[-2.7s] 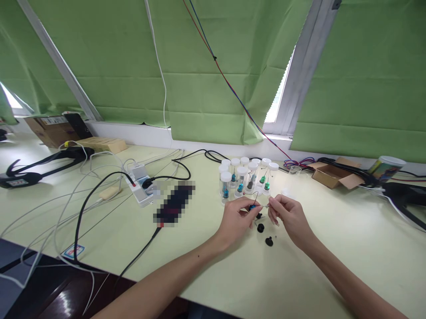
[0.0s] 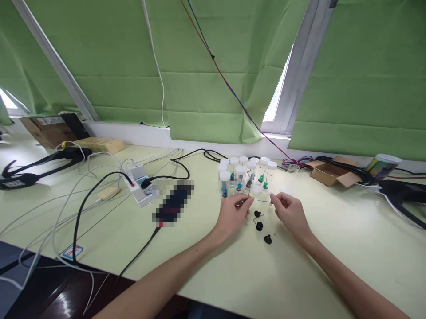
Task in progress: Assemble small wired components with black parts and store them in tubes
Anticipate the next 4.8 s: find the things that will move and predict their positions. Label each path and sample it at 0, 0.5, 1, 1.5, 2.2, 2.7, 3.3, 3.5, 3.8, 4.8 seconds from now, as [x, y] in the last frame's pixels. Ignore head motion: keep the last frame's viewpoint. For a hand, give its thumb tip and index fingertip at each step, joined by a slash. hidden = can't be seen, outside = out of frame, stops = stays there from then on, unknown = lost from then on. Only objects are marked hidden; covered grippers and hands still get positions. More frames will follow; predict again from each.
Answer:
blue component with thin metal lead: [242, 203] [245, 204] [247, 202] [248, 203] [248, 202] [251, 202] [255, 209] [257, 208] [257, 207] [257, 203]
black round knob part: [257, 214] [257, 214] [257, 214] [257, 214] [257, 212] [259, 209] [262, 204] stops
left hand: [254, 199]/[254, 208] [255, 202]/[253, 211] [256, 204]/[255, 205] [255, 206]/[255, 202] [254, 204]/[248, 201] [257, 205]/[255, 192] [258, 203]/[259, 209] [259, 204]/[260, 205] [259, 203]/[259, 204] [259, 203]/[258, 201]
right hand: [270, 195]/[276, 208] [268, 203]/[270, 212] [267, 206]/[268, 211] [261, 205]/[261, 208] [259, 214]/[256, 215] [259, 210]/[259, 216] [266, 199]/[261, 202] [268, 199]/[262, 199] [266, 203]/[266, 200] [265, 203]/[265, 205]

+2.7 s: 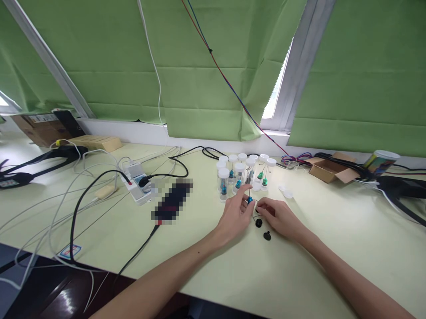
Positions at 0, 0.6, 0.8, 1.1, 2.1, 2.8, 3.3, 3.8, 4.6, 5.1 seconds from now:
left hand: [256, 202]/[254, 189] [257, 200]/[258, 206] [258, 201]/[259, 202] [258, 200]/[258, 202] [258, 200]/[257, 199] [255, 197]/[253, 196] [255, 198]/[254, 197] [256, 199]/[255, 198] [256, 202]/[262, 201] [258, 206]/[260, 203]
right hand: [258, 207]/[258, 213] [265, 196]/[260, 199] [267, 196]/[261, 196] [265, 200]/[265, 198] [264, 200]/[264, 202] [261, 201]/[258, 200] [261, 201]/[259, 201] [261, 200]/[259, 200] [263, 196]/[262, 207] [262, 197]/[263, 211]

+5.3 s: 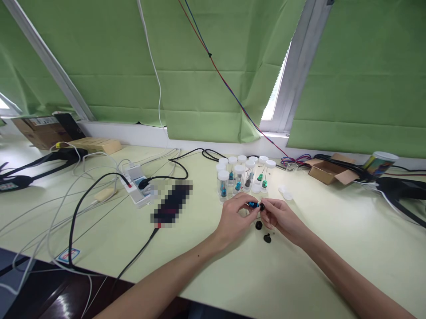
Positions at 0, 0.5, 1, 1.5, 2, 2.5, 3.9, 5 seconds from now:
right hand: [262, 198]/[264, 215] [262, 203]/[258, 206] [263, 200]/[265, 216] [262, 202]/[258, 206] [263, 200]/[263, 216] [262, 203]/[260, 210] [262, 200]/[261, 214] [260, 204]/[257, 206]

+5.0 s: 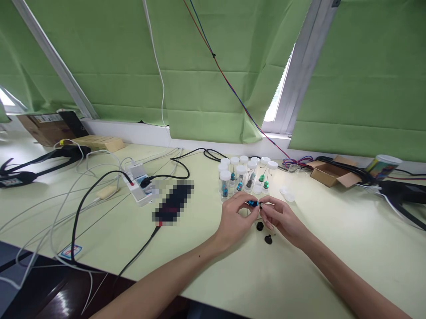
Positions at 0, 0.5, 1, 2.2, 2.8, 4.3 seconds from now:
right hand: [262, 205]/[259, 206] [264, 201]/[263, 217] [263, 205]/[259, 209] [263, 201]/[263, 218] [262, 203]/[262, 214] [262, 205]/[259, 207]

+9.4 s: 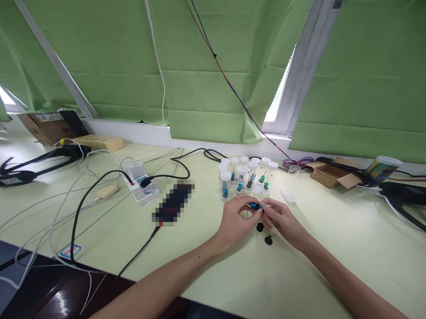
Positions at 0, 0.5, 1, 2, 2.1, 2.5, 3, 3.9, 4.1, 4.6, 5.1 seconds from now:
blue component with thin metal lead: [255, 206] [256, 206] [256, 206] [255, 206] [255, 206] [255, 206] [256, 207] [255, 205] [255, 205] [263, 196] [257, 203]
black round knob part: [262, 207] [264, 208] [262, 208] [262, 208] [263, 208] [262, 208] [263, 209] [263, 208] [263, 209] [268, 200] [263, 205]
left hand: [261, 210]/[263, 206] [261, 210]/[262, 206] [261, 211]/[263, 207] [260, 211]/[262, 205] [260, 212]/[263, 206] [260, 211]/[262, 206] [261, 212]/[263, 206] [261, 208]/[264, 207] [261, 208]/[265, 206] [256, 202]/[256, 199] [253, 192]/[254, 211]
right hand: [263, 205]/[262, 215] [264, 202]/[265, 217] [263, 204]/[266, 218] [263, 204]/[267, 219] [264, 203]/[267, 220] [263, 204]/[262, 214] [265, 203]/[267, 220] [264, 204]/[265, 218] [264, 203]/[265, 219] [273, 195]/[275, 212] [266, 203]/[265, 212]

